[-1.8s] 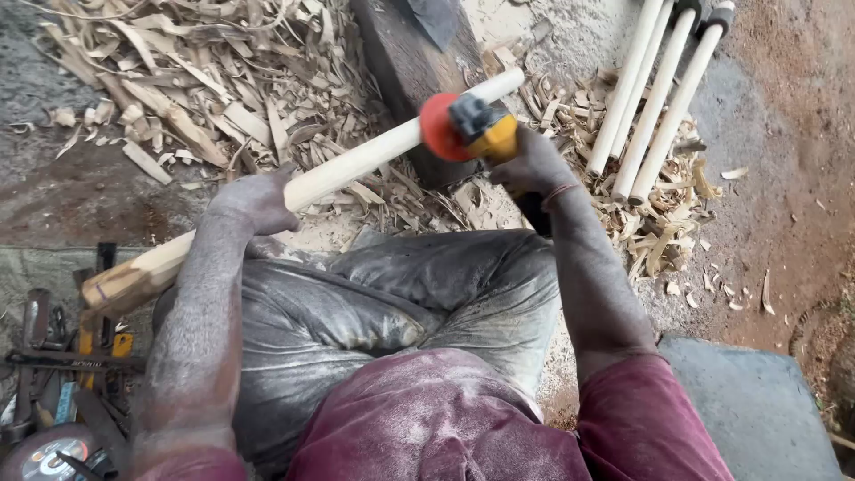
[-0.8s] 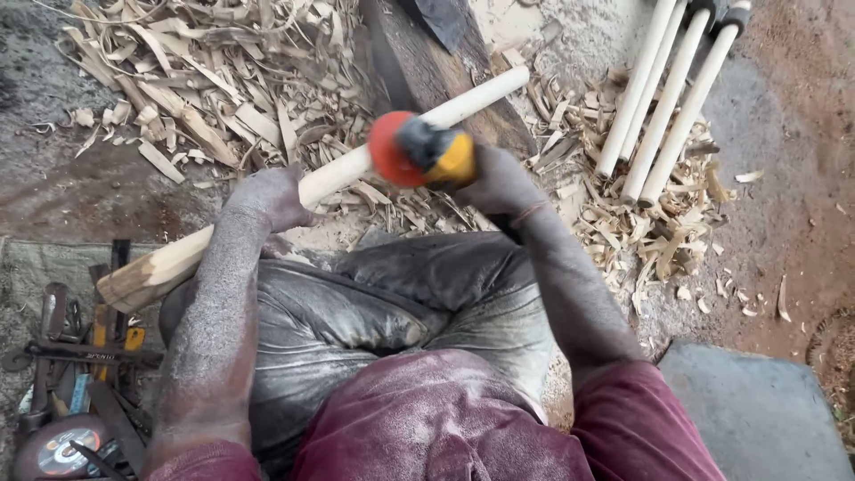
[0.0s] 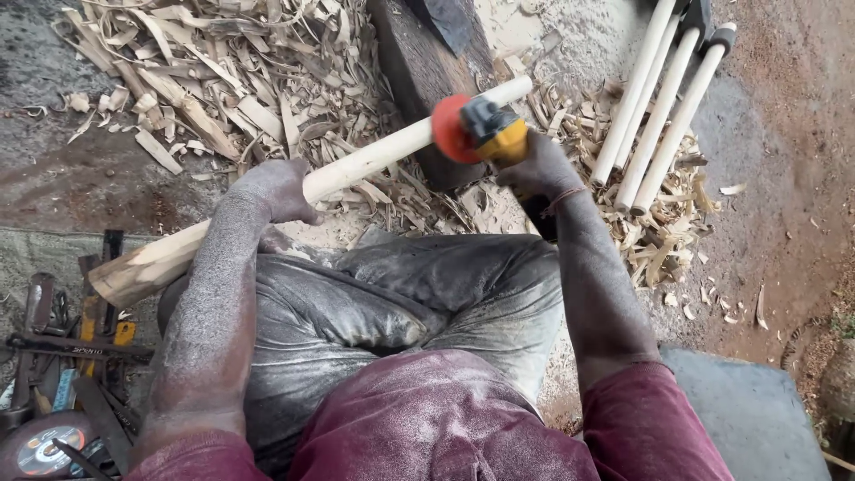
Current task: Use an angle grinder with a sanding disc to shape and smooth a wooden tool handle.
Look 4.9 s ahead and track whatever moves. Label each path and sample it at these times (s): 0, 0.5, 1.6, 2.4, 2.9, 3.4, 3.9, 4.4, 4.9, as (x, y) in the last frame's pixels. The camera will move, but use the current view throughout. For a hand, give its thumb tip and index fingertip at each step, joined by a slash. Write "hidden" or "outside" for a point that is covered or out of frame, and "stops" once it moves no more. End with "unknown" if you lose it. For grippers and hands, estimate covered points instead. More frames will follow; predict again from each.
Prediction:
yellow angle grinder with red sanding disc: (506, 143) (499, 150) (497, 152) (441, 175) (475, 156) (517, 136) (516, 138) (469, 160) (455, 164)
right hand: (498, 182)/(508, 142) (492, 192)/(499, 149) (491, 192)/(502, 149) (449, 216)/(446, 173) (476, 195)/(485, 148) (505, 175)/(515, 140) (506, 174)/(518, 142) (474, 200)/(481, 157) (459, 206)/(461, 160)

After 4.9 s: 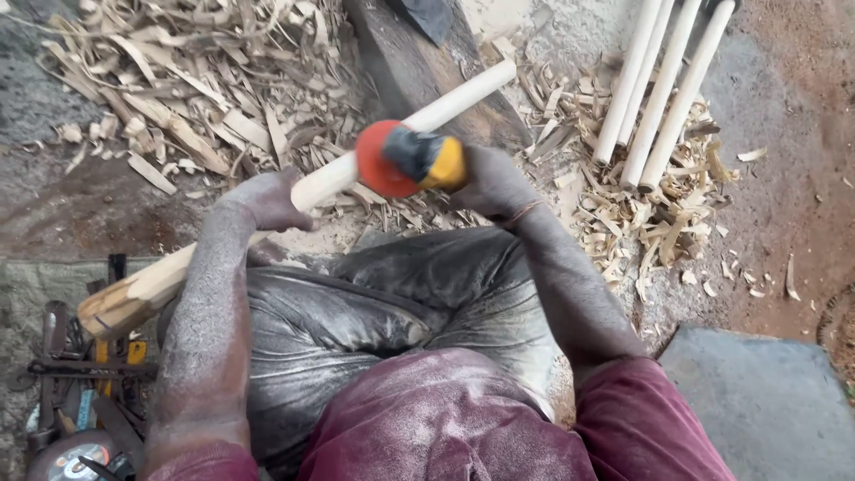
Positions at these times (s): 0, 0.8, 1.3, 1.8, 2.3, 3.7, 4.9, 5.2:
long pale wooden tool handle: (310, 191) (313, 195) (310, 196) (314, 193) (335, 181) (307, 199) (305, 201) (300, 194)
yellow angle grinder with red sanding disc: (445, 164) (515, 133) (499, 143) (445, 159) (451, 167) (502, 140) (500, 139) (441, 174)
right hand: (452, 206)/(451, 160) (511, 171)/(525, 132) (499, 181)/(510, 151) (449, 198)/(455, 153) (459, 208)/(465, 168) (491, 180)/(502, 143) (490, 176)/(498, 145) (446, 214)/(442, 167)

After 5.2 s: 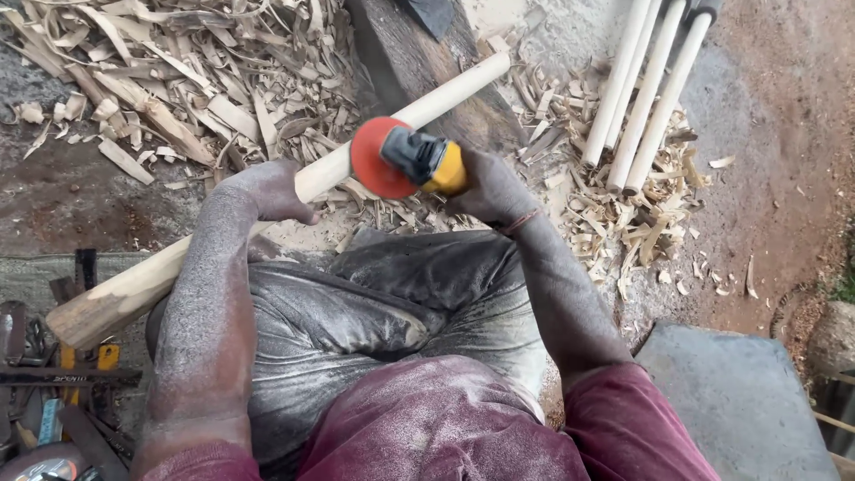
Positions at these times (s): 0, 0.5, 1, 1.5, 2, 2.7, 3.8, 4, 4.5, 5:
yellow angle grinder with red sanding disc: (446, 170) (447, 170) (478, 150) (488, 151) (502, 147) (503, 140) (494, 141) (443, 170) (489, 140) (501, 128)
right hand: (450, 209)/(447, 163) (451, 207)/(453, 151) (482, 188)/(488, 151) (488, 188)/(495, 149) (496, 186)/(506, 145) (496, 182)/(506, 142) (490, 180)/(498, 137) (453, 206)/(453, 159) (486, 176)/(493, 139) (491, 169)/(496, 127)

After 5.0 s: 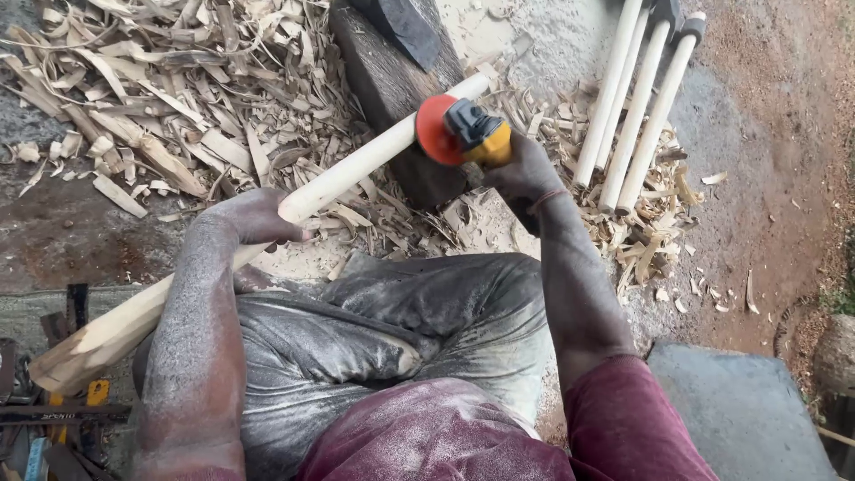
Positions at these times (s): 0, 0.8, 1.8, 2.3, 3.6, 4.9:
yellow angle grinder with red sanding disc: (490, 147) (464, 161) (503, 147) (477, 160) (507, 142) (493, 142)
left hand: (313, 245)/(302, 218) (309, 236)/(286, 220) (290, 222)/(275, 208) (283, 225)/(266, 196) (307, 253)/(290, 215) (307, 245)/(294, 218)
right hand: (482, 187)/(486, 146) (466, 198)/(476, 160) (500, 183)/(507, 150) (478, 200)/(479, 159) (500, 179)/(508, 142) (486, 180)/(494, 142)

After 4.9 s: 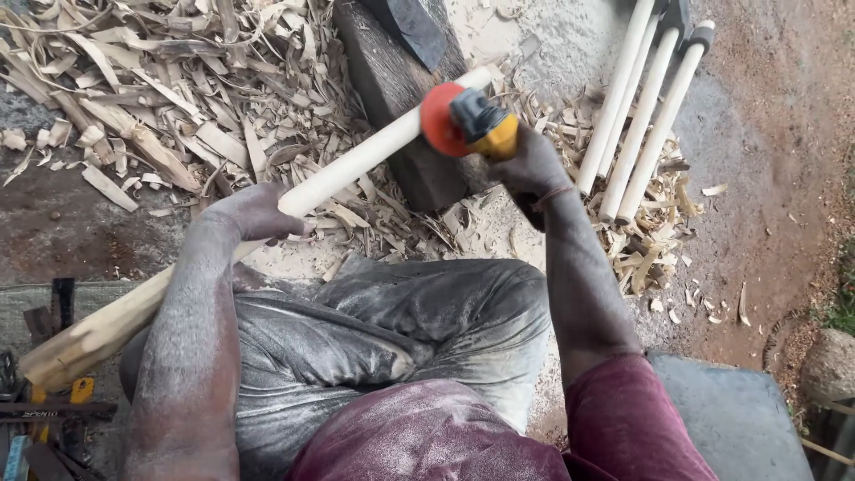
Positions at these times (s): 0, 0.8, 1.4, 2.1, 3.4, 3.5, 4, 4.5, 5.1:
long pale wooden tool handle: (283, 208) (279, 203) (283, 205) (188, 182) (207, 155) (202, 171) (214, 165) (271, 81) (318, 15)
yellow angle grinder with red sanding disc: (497, 138) (420, 180) (423, 173) (569, 212) (551, 221) (551, 221) (550, 221) stops
left hand: (305, 236)/(293, 209) (305, 232)/(286, 202) (303, 241)/(290, 209) (209, 226)/(180, 191) (220, 218)/(194, 180) (223, 222)/(198, 184) (224, 215)/(191, 175) (292, 113)/(256, 85) (329, 51)/(313, 20)
right hand: (489, 176)/(498, 138) (414, 206)/(431, 161) (416, 202)/(427, 152) (570, 208)/(551, 192) (557, 223)/(535, 206) (557, 223)/(534, 206) (556, 223)/(534, 202) (549, 220)/(528, 198) (550, 225)/(529, 193)

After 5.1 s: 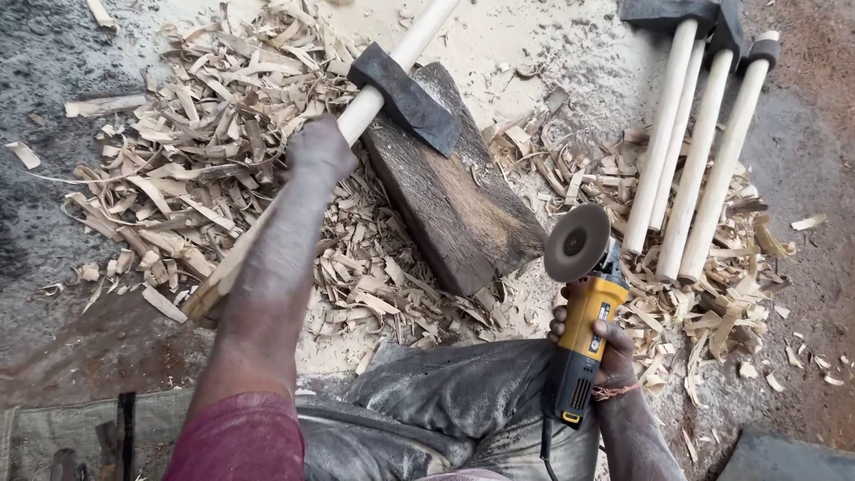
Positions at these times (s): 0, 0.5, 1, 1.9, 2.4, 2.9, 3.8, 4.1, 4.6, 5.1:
long pale wooden tool handle: (334, 140) (339, 161) (335, 155) (261, 242) (175, 257) outside (212, 373) (293, 400) (358, 341) (360, 346)
yellow angle grinder with red sanding disc: (589, 317) (586, 320) (584, 314) (589, 324) (597, 331) (609, 320) (626, 318) (703, 346) (582, 308) (481, 314)
left hand: (347, 169)/(331, 144) (347, 193)/(336, 166) (332, 200)/(321, 168) (245, 304)/(230, 264) (179, 376)/(153, 344) unknown
right hand: (596, 327)/(569, 284) (593, 329)/(567, 289) (589, 322)/(565, 285) (594, 332)/(568, 303) (601, 338)/(573, 312) (612, 327)/(580, 307) (624, 330)/(596, 311) (703, 360)/(672, 322) (573, 343)/(583, 298) (496, 354)/(498, 301)

